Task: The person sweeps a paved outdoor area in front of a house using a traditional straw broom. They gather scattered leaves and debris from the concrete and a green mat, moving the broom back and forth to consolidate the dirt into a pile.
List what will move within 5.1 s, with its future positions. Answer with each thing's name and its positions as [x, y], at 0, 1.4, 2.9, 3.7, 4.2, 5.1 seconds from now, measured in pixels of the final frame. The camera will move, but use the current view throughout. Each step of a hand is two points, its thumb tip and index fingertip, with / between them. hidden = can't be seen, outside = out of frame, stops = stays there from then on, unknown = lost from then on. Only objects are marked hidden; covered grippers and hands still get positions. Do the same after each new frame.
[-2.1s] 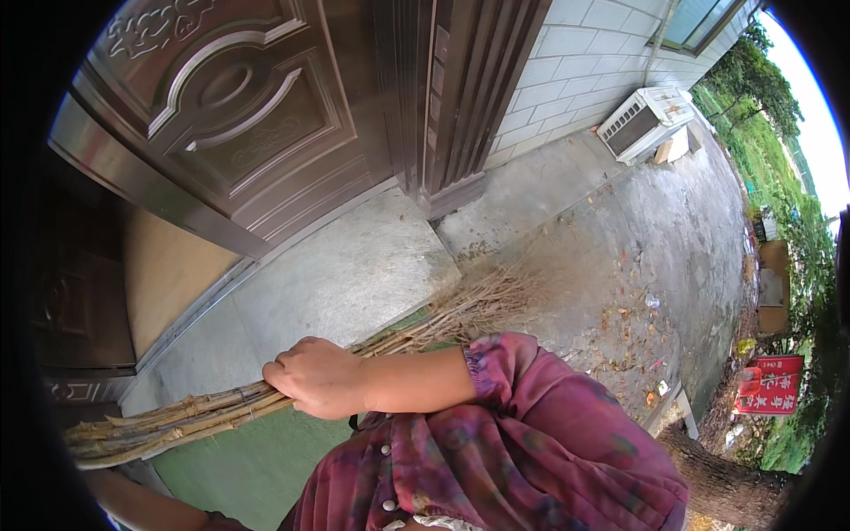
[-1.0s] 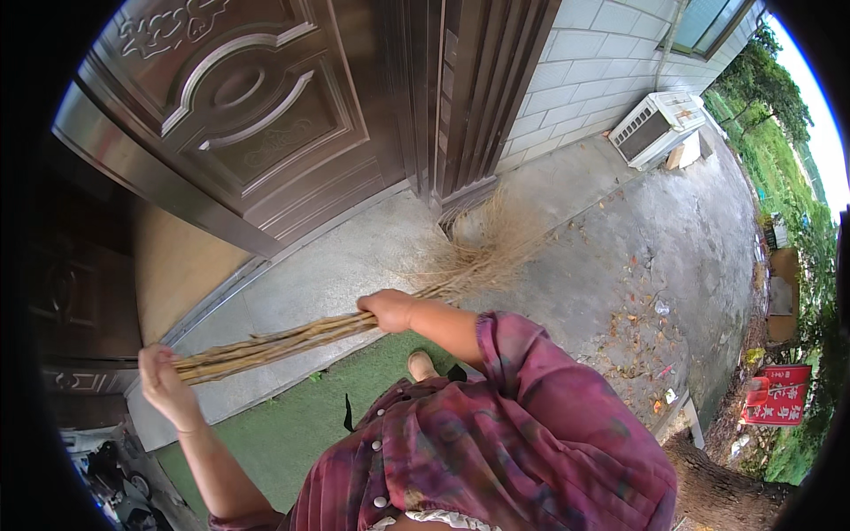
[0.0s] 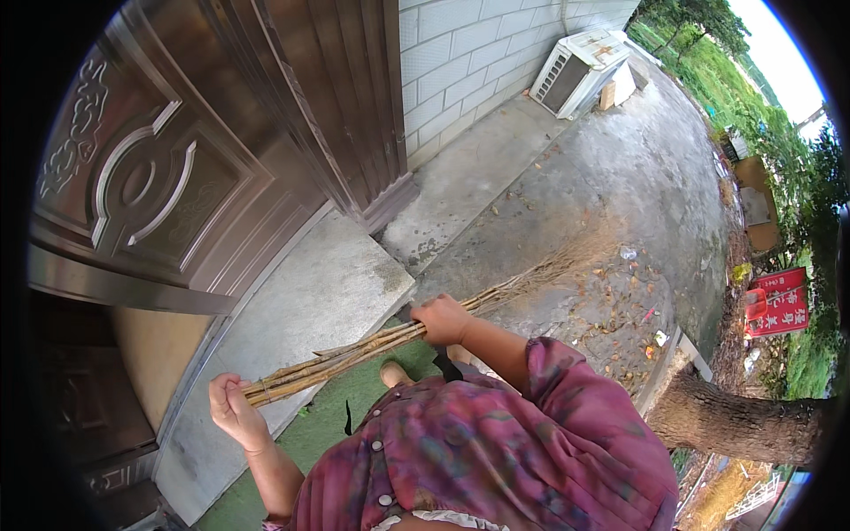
straw broom with bamboo handle: [414, 329] [457, 181] [548, 153] [572, 146] [660, 145] [568, 461]
left hand: [225, 387]/[231, 383] [301, 209]/[305, 211] [455, 79]/[458, 84] [494, 77]/[495, 83] [570, 30]/[574, 36] [683, 332]/[702, 347]
right hand: [423, 331]/[416, 322] [438, 208]/[428, 202] [532, 177]/[524, 173] [550, 161]/[545, 158] [639, 163]/[638, 158] [567, 421]/[581, 435]

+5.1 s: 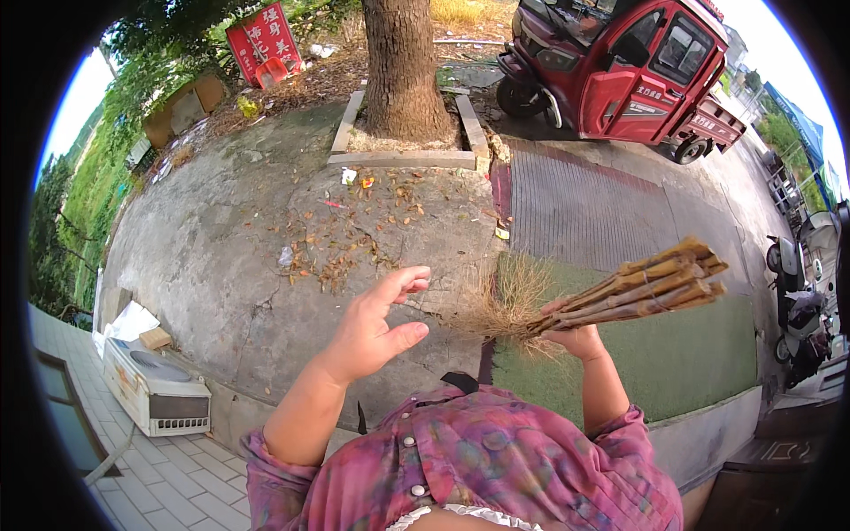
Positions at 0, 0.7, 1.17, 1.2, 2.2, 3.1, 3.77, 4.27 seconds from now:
straw broom with bamboo handle: [578, 312] [591, 366] [438, 330] [428, 323] [626, 291] [601, 209] [506, 177] [647, 266]
dry leaves and litter: [339, 246] [339, 246] [360, 201] [353, 198] [335, 213] [335, 213] [358, 120] [432, 145]
left hand: [427, 336]/[419, 274] [582, 393]/[599, 387] [449, 347]/[454, 336] [437, 340]/[442, 329] [609, 302]/[616, 297] [590, 225]/[595, 218] [512, 187]/[513, 176] [653, 275]/[659, 267]
right hand: [541, 336]/[546, 311] [752, 445]/[776, 455] [620, 401]/[621, 401] [612, 393]/[613, 394] [745, 377]/[744, 376] [757, 268]/[756, 268] [703, 216]/[699, 217] [817, 340]/[814, 339]

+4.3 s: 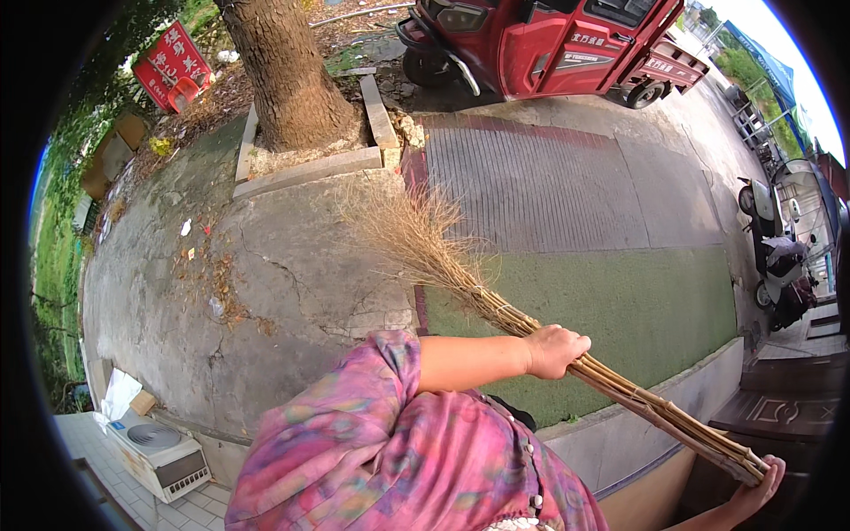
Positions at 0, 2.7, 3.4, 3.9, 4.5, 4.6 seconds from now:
straw broom with bamboo handle: [555, 350] [531, 318] [267, 260] [262, 155] [215, 80] [220, 84]
dry leaves and litter: [215, 276] [215, 276] [132, 253] [178, 267] stops
left hand: [565, 362]/[575, 351] [583, 353]/[591, 347] [279, 261]/[283, 255] [293, 152]/[293, 142] [248, 80]/[243, 74] [245, 80]/[240, 76]
right hand: [773, 468]/[771, 461] [769, 434]/[768, 435] [495, 268]/[484, 274] outside outside outside

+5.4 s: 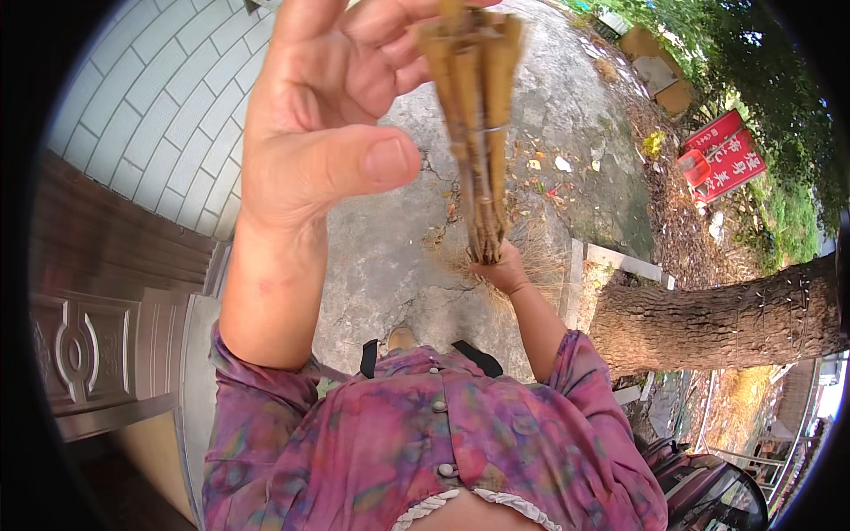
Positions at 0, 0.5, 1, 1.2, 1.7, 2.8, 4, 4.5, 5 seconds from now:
straw broom with bamboo handle: [482, 199] [398, 370] [319, 373] [385, 345] [458, 293] [532, 190] [286, 250] [277, 267] [254, 309]
right hand: [473, 266]/[479, 243] [385, 385]/[374, 368] [331, 378]/[316, 379] [400, 348]/[389, 345] [488, 292]/[482, 288] [550, 219]/[545, 215] [322, 268]/[315, 269] [279, 286]/[268, 291] [318, 355]/[302, 374]

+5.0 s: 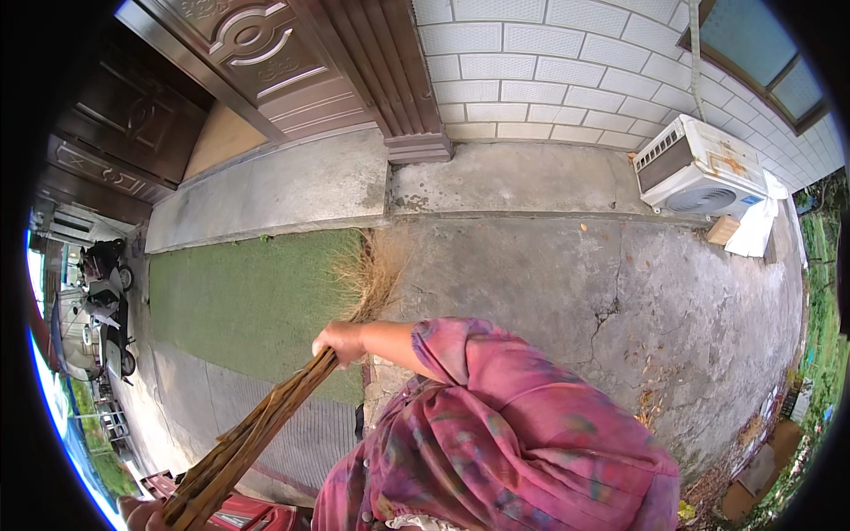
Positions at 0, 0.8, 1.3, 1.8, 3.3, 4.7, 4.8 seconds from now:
straw broom with bamboo handle: [325, 358] [623, 453] [702, 307] [693, 288] [704, 303] [757, 213] [763, 203]
dry leaves and litter: [651, 398] [651, 398] [651, 398] [698, 401] [698, 420] [707, 422] [707, 422]
left hand: [175, 530]/[154, 511] [584, 332]/[590, 335] [697, 239]/[708, 205] [669, 162]/[673, 165] [710, 185]/[712, 189] [740, 81]/[741, 79] [751, 68]/[752, 67]
right hand: [343, 367]/[319, 359] [601, 465]/[602, 455] [655, 304]/[655, 291] [662, 309]/[665, 301] [669, 326]/[670, 316] [733, 225]/[731, 219] [740, 210]/[737, 205]

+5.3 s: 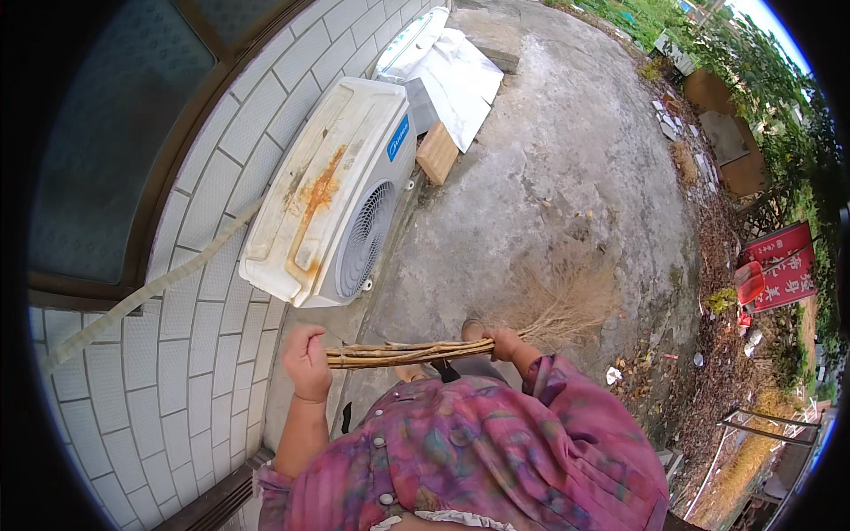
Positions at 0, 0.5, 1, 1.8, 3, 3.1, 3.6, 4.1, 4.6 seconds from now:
straw broom with bamboo handle: [471, 348] [533, 298] [471, 220] [487, 123] [554, 128] [561, 121] [519, 42] [607, 78] [525, 15]
left hand: [313, 339]/[319, 334] [265, 315]/[258, 304] [302, 198]/[308, 188] [355, 71]/[359, 58] [421, 87]/[425, 83] [416, 90]/[418, 86] outside [493, 25]/[496, 23] outside
right hand: [490, 359]/[483, 342] [535, 307]/[530, 301] [476, 253]/[464, 239] [478, 163]/[465, 155] [561, 162]/[553, 156] [566, 148]/[560, 145] [503, 85]/[492, 78] [611, 109]/[607, 107] [511, 47]/[504, 43]

